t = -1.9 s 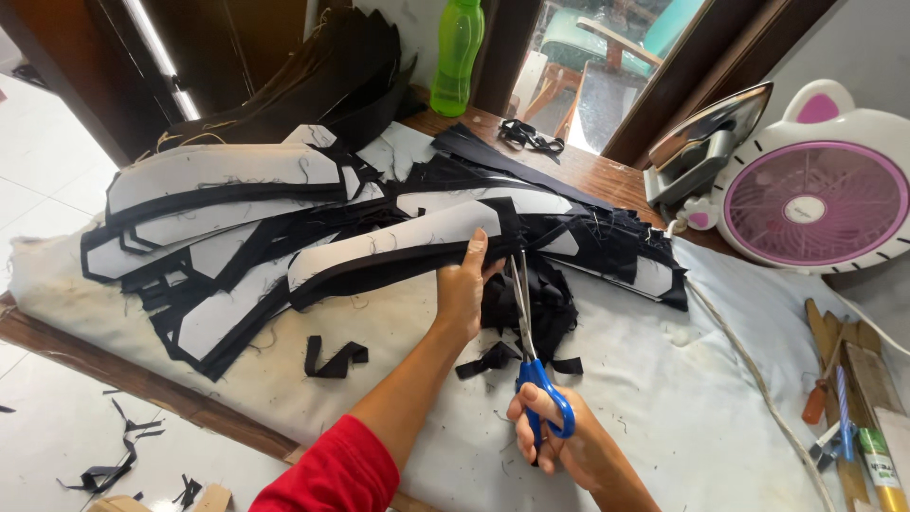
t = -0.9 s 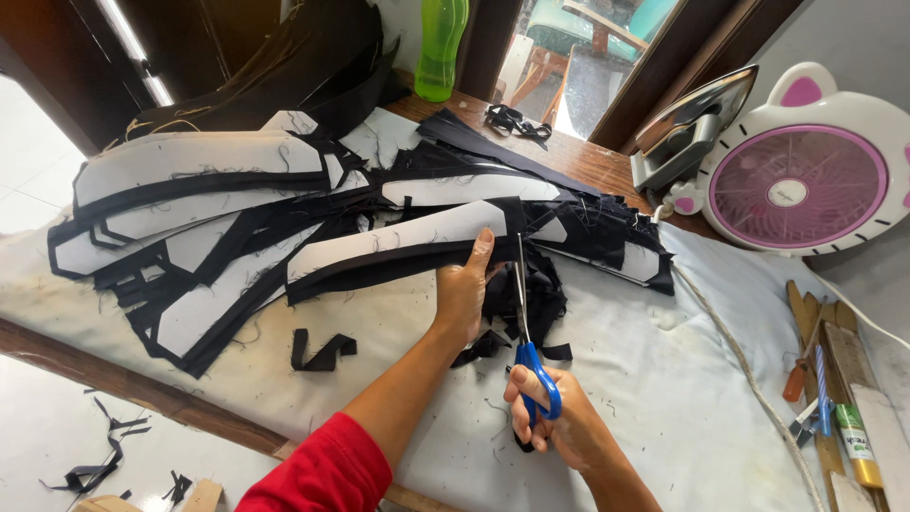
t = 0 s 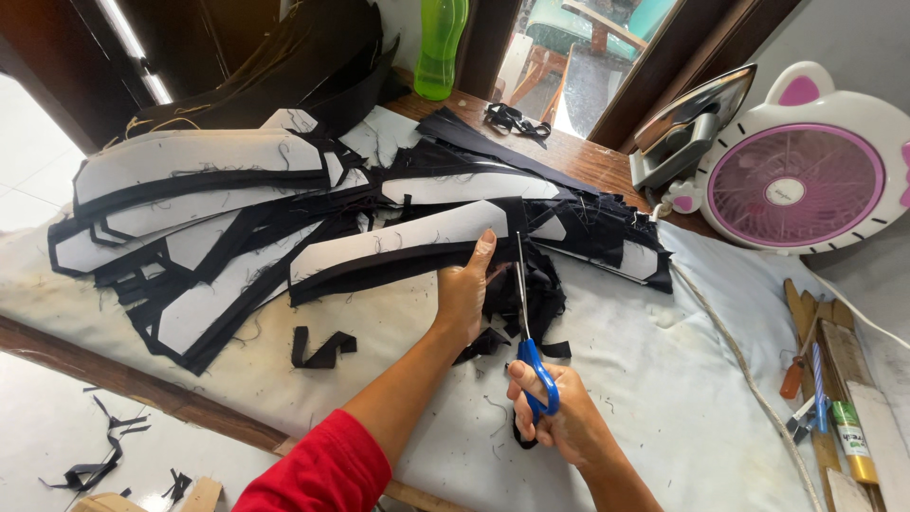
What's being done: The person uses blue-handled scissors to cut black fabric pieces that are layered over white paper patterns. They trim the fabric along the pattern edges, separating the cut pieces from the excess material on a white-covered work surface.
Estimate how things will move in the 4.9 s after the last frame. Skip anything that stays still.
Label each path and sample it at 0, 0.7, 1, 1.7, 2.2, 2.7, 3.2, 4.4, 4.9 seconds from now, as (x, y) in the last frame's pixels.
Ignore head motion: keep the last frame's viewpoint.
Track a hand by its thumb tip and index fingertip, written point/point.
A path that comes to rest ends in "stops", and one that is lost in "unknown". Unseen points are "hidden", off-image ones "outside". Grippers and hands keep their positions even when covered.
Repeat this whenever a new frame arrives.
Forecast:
black fabric piece with white pattern: (405, 245) (418, 257) (420, 259) (411, 258) (411, 259) (412, 259) (418, 245) (409, 235) (412, 202)
left hand: (493, 234)/(503, 249) (513, 252)/(493, 292) (514, 256)/(519, 257) (506, 254)/(516, 262) (509, 258)/(517, 263) (505, 259)/(515, 267) (491, 271)/(486, 264) (482, 269)/(474, 277) (466, 249)/(457, 260)

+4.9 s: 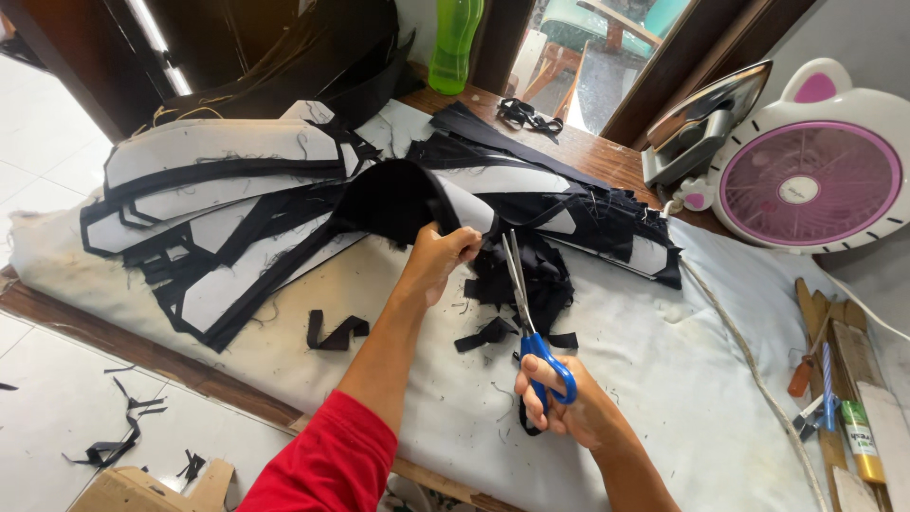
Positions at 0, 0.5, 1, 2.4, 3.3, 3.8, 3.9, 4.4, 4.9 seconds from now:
blue-handled scissors: (529, 334) (521, 340) (521, 342) (546, 318) (595, 305) (597, 304) (597, 303) (597, 304) (578, 309)
black fabric piece with white pattern: (424, 192) (426, 196) (426, 198) (269, 155) (273, 167) stops
black fabric piece with white pattern: (493, 179) (493, 179) (493, 179) (493, 179) (493, 179) (493, 179) (489, 177) (492, 175) (515, 175)
left hand: (475, 238)/(466, 248) (473, 236)/(461, 248) (473, 239)/(463, 252) (373, 146)/(316, 166) (435, 164)/(429, 168) (489, 187)/(479, 189) (491, 193)/(487, 195) (508, 166)/(503, 178) (477, 177)/(477, 196)
right hand: (523, 359)/(520, 392) (511, 367)/(523, 401) (509, 367)/(522, 401) (531, 339)/(533, 375) (576, 309)/(562, 340) (579, 308)/(565, 340) (578, 308)/(564, 341) (579, 309)/(564, 341) (555, 323)/(546, 354)

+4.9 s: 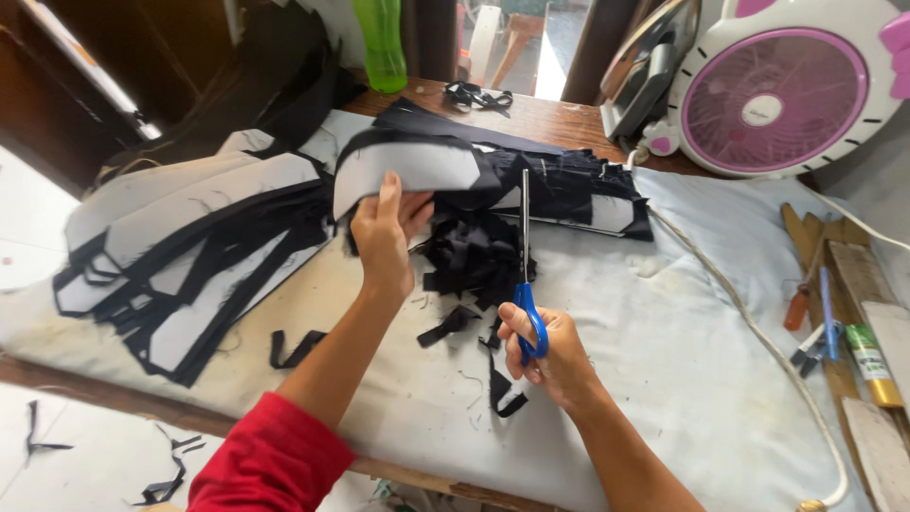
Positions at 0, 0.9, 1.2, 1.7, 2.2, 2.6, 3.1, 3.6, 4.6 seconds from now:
blue-handled scissors: (525, 284) (571, 268) (576, 262) (588, 261) (571, 262) (586, 266) (598, 271) (601, 266) (496, 301)
black fabric piece with white pattern: (412, 164) (449, 284) (452, 282) (463, 314) (439, 344) (454, 348) (476, 355) (511, 312) (405, 348)
left hand: (392, 172)/(402, 191) (513, 344)/(517, 348) (509, 251)/(487, 257) (500, 248)/(504, 269) (437, 286)/(432, 328) (499, 271)/(518, 294) (357, 333)/(375, 318) (473, 272)/(495, 305) (440, 237)/(446, 234)
right hand: (503, 303)/(502, 336) (541, 286)/(529, 298) (538, 293)/(536, 304) (557, 300)/(562, 316) (547, 303)/(554, 318) (557, 317)/(555, 308) (581, 334)/(558, 304) (582, 325)/(556, 293) (506, 320)/(483, 352)

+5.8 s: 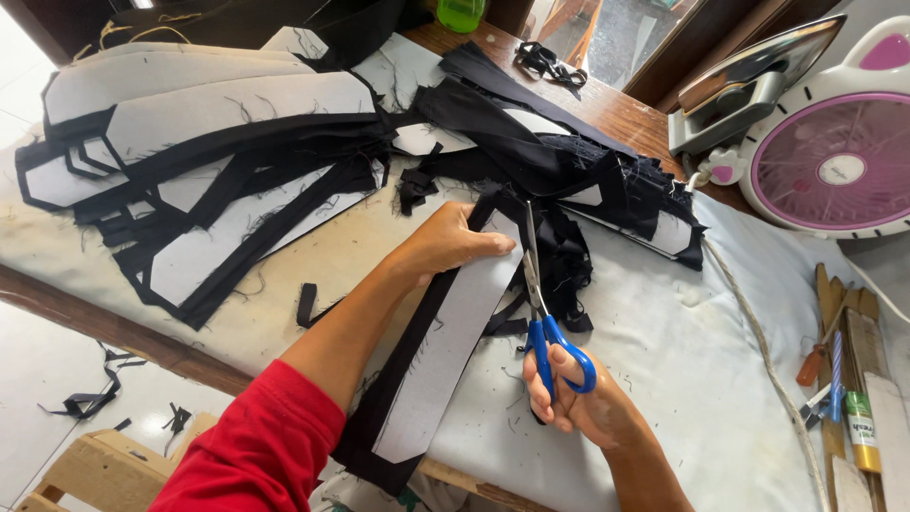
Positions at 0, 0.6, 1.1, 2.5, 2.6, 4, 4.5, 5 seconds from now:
black fabric piece with white pattern: (441, 338) (436, 335) (430, 332) (409, 335) stops
left hand: (511, 245)/(500, 248) (505, 241)/(490, 241) (499, 220)/(494, 228) (482, 253)/(469, 224) (487, 264)/(479, 263) (489, 240)/(490, 250) (497, 253)/(493, 263) (498, 262)/(484, 275)
right hand: (552, 346)/(527, 377) (534, 350)/(529, 383) (536, 356)/(543, 387) (543, 372)/(531, 392) (542, 370)/(530, 391) (532, 366)/(538, 387) stops

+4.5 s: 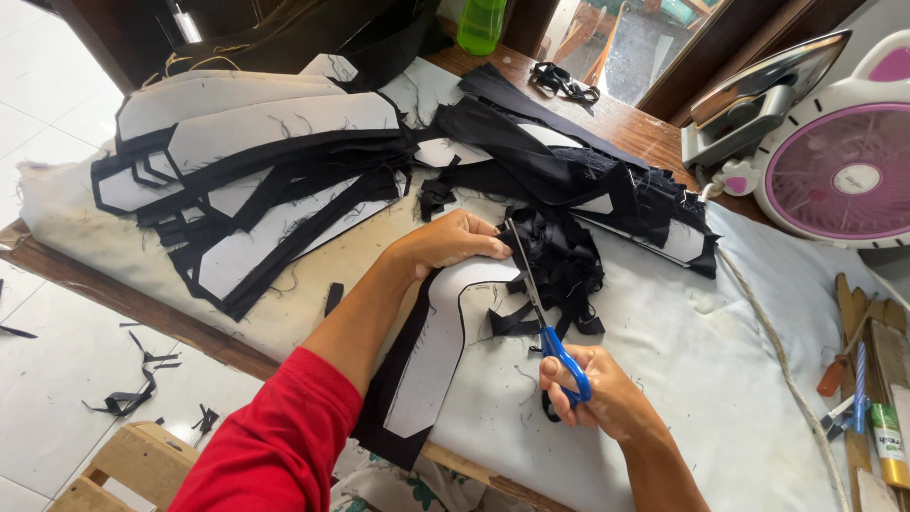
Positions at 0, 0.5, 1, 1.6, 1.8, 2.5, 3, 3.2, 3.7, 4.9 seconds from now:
blue-handled scissors: (545, 326) (542, 326) (585, 299) (601, 301) (658, 297) (687, 303) (576, 301) (554, 316) (542, 327) (571, 305)
black fabric piece with white pattern: (429, 330) (429, 332) (477, 325) (504, 342) (547, 330) (535, 240) (448, 196) (428, 182) (414, 172) (437, 186)
left hand: (510, 255)/(506, 264) (511, 263)/(497, 275) (528, 217)/(523, 218) (574, 271)/(549, 243) (547, 319)/(554, 289) (561, 317)/(575, 287) (501, 196)/(518, 199) (481, 185)/(491, 186) (454, 193)/(471, 197) (492, 204)/(501, 215)
right hand: (541, 359)/(546, 384) (538, 358)/(544, 387) (562, 332)/(540, 329) (565, 332)/(571, 347) (613, 315)/(610, 329) (638, 303)/(631, 322) (580, 333)/(546, 353) (555, 347)/(536, 377) (543, 357)/(539, 392) (561, 334)/(536, 349)

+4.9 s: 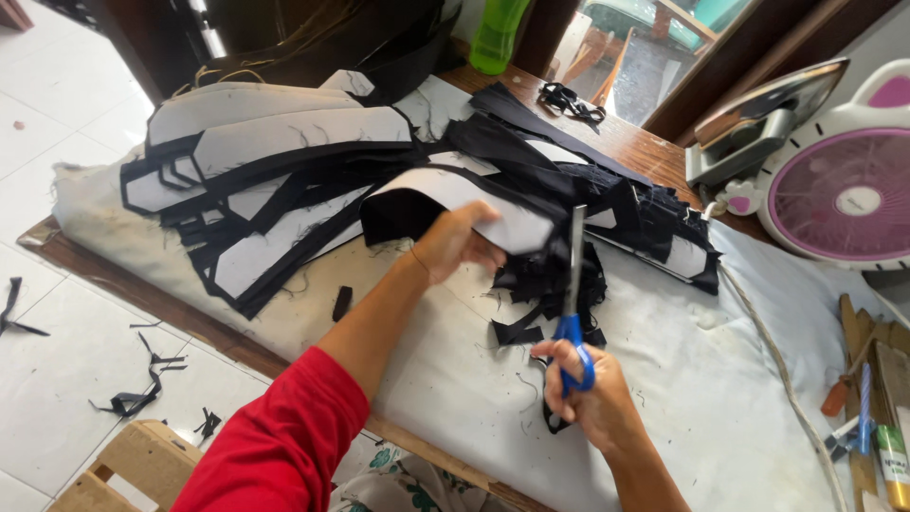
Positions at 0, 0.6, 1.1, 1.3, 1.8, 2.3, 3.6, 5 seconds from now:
blue-handled scissors: (570, 316) (652, 305) (646, 310) (634, 303) (662, 298) (606, 304) (659, 294) (570, 313)
black fabric piece with white pattern: (444, 196) (562, 350) (484, 325) (493, 319) (494, 327) (459, 295) (510, 292) (474, 247)
left hand: (496, 215)/(505, 227) (562, 362)/(560, 364) (548, 301)/(580, 297) (550, 292)/(586, 302) (526, 290)/(534, 285) (526, 220)/(505, 213) (609, 328)/(598, 314) (543, 208)/(559, 209)
right hand: (560, 344)/(535, 358) (595, 335)/(598, 332) (631, 309)/(593, 322) (611, 321)/(591, 323) (617, 316)/(617, 321) (581, 342)/(573, 331) (607, 320)/(614, 323) (571, 338)/(545, 363)

